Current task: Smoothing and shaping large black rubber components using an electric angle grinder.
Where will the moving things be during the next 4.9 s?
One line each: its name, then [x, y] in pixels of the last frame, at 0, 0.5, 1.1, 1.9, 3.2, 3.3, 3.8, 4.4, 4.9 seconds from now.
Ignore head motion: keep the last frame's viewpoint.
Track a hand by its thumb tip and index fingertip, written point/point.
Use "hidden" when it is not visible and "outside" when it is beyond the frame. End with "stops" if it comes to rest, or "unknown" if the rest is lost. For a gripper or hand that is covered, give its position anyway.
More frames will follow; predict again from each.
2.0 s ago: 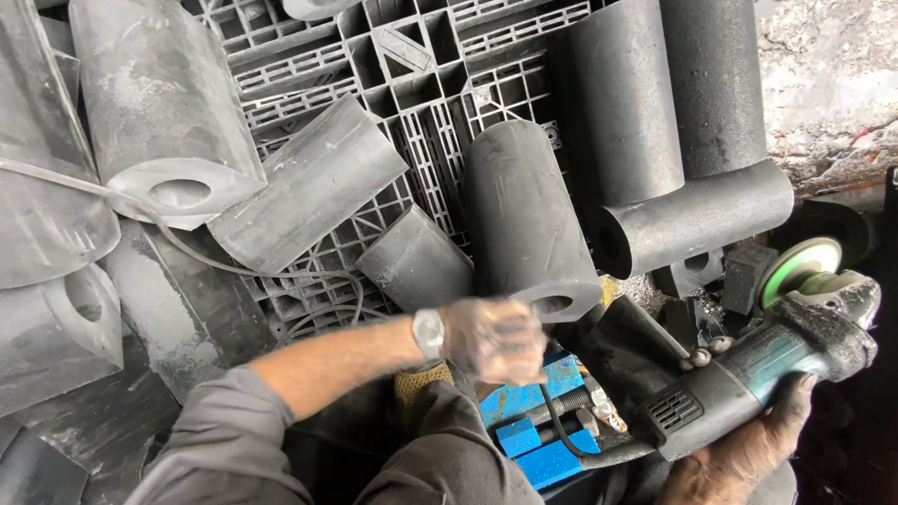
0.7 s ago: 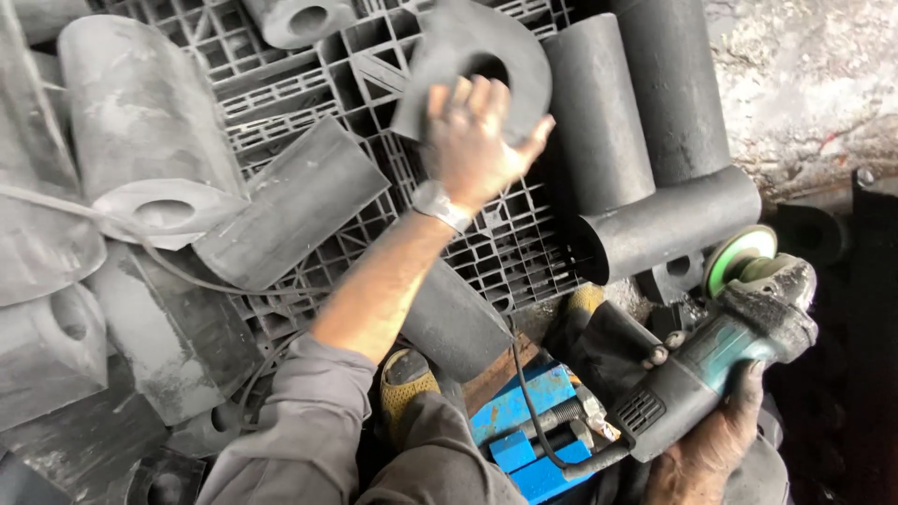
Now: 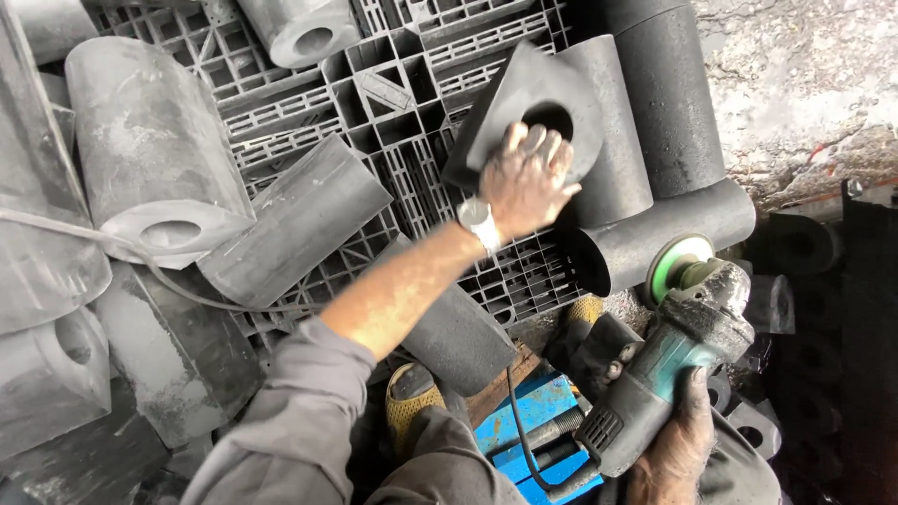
angle grinder with green disc: [671, 358] [650, 312] [579, 275] [519, 256] [659, 314] [657, 321] [617, 305] [575, 299] [552, 297]
D-shaped black rubber block with a bore: [522, 123] [516, 135] [516, 135] [516, 135] [521, 155] [525, 159] [512, 159] stops
left hand: [575, 188]/[560, 141] [565, 246]/[549, 218] [551, 345]/[555, 356] [503, 329]/[524, 327] [579, 210]/[550, 160] [576, 213]/[553, 161] [578, 382]/[556, 380] [564, 373]/[571, 368] [541, 375]/[566, 369]
right hand: [703, 371]/[657, 342] [647, 330]/[641, 300] [578, 290]/[586, 264] [517, 274]/[529, 245] [652, 347]/[650, 305] [650, 347]/[646, 304] [620, 326]/[623, 295] [576, 317]/[590, 279] [546, 319]/[567, 276]

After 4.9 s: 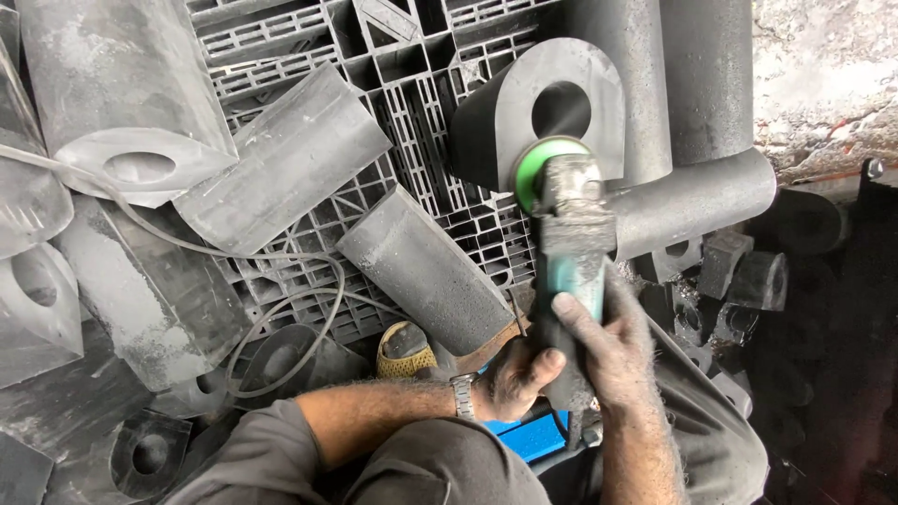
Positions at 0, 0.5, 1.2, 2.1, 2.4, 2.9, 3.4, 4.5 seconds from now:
angle grinder with green disc: [574, 278] [577, 273] [573, 269] [636, 269] [607, 283] [556, 256] [559, 220] [606, 169]
left hand: [559, 360]/[577, 353] [556, 358]/[575, 360] [559, 356]/[576, 364] [569, 383]/[546, 313] [578, 370]/[564, 375] [541, 337]/[533, 355] [538, 303]/[540, 334] [582, 243]/[576, 278]
right hand: [569, 302]/[591, 257] [567, 299]/[591, 256] [567, 296]/[591, 251] [638, 292]/[626, 261] [613, 292]/[616, 268] [544, 266]/[557, 239] [546, 232]/[564, 204] [598, 165]/[608, 153]

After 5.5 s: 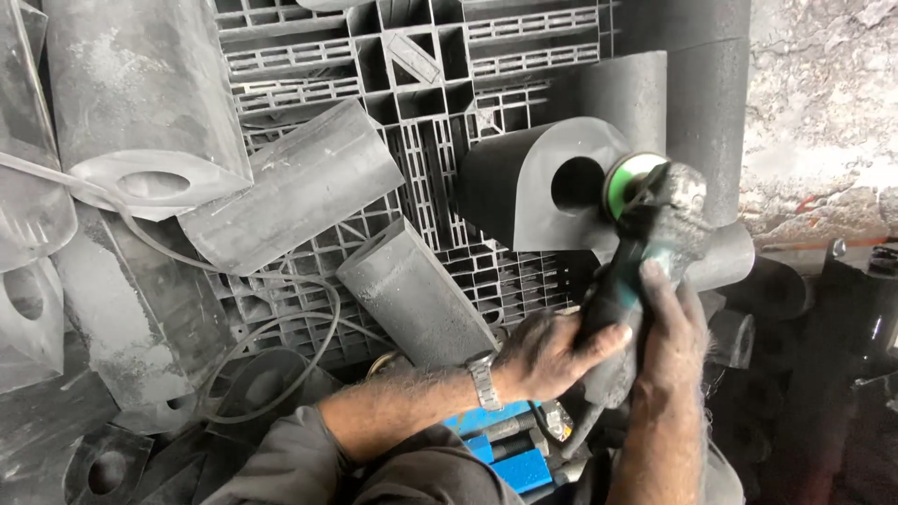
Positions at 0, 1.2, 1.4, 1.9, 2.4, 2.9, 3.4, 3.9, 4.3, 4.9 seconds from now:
angle grinder with green disc: [641, 267] [628, 321] [635, 276] [633, 294] [584, 331] [586, 319] [566, 312] [575, 328] [604, 337] [660, 354]
left hand: [618, 334]/[598, 356] [601, 379]/[574, 392] [602, 346]/[573, 370] [604, 358]/[578, 378] [565, 411]/[558, 410] [571, 391]/[572, 390] [543, 385]/[549, 374] [544, 405]/[536, 413] [566, 413]/[550, 419] [615, 416]/[607, 392]
right hand: [652, 265]/[646, 249] [640, 320]/[630, 301] [642, 287]/[630, 271] [639, 297]/[629, 277] [584, 343]/[590, 313] [585, 321]/[592, 296] [565, 316]/[570, 287] [572, 336]/[577, 307] [596, 347]/[601, 321] [669, 362]/[660, 335]

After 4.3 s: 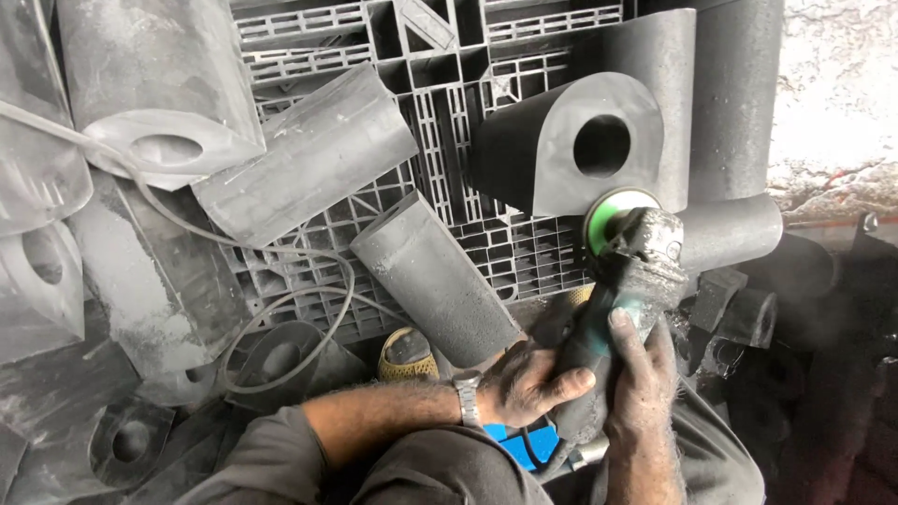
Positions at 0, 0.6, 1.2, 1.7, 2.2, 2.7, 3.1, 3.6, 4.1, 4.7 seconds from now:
angle grinder with green disc: [623, 311] [681, 329] [555, 305] [611, 311] [579, 281] [584, 273] [606, 220] [600, 219] [600, 216] [627, 189]
left hand: [581, 386]/[564, 395] [632, 390]/[624, 369] [519, 369]/[521, 353] [594, 387]/[573, 399] [535, 358]/[573, 363] [572, 354]/[566, 363] [590, 301]/[585, 323] [596, 298]/[583, 326] [596, 293]/[587, 318] [611, 266]/[604, 297]
right hand: [614, 320]/[619, 297] [691, 338]/[681, 311] [591, 304]/[585, 277] [618, 293]/[611, 278] [586, 268]/[619, 271] [601, 261]/[611, 258] [623, 199]/[633, 212] [618, 197]/[618, 196] [615, 197]/[632, 201] [651, 169]/[633, 170]

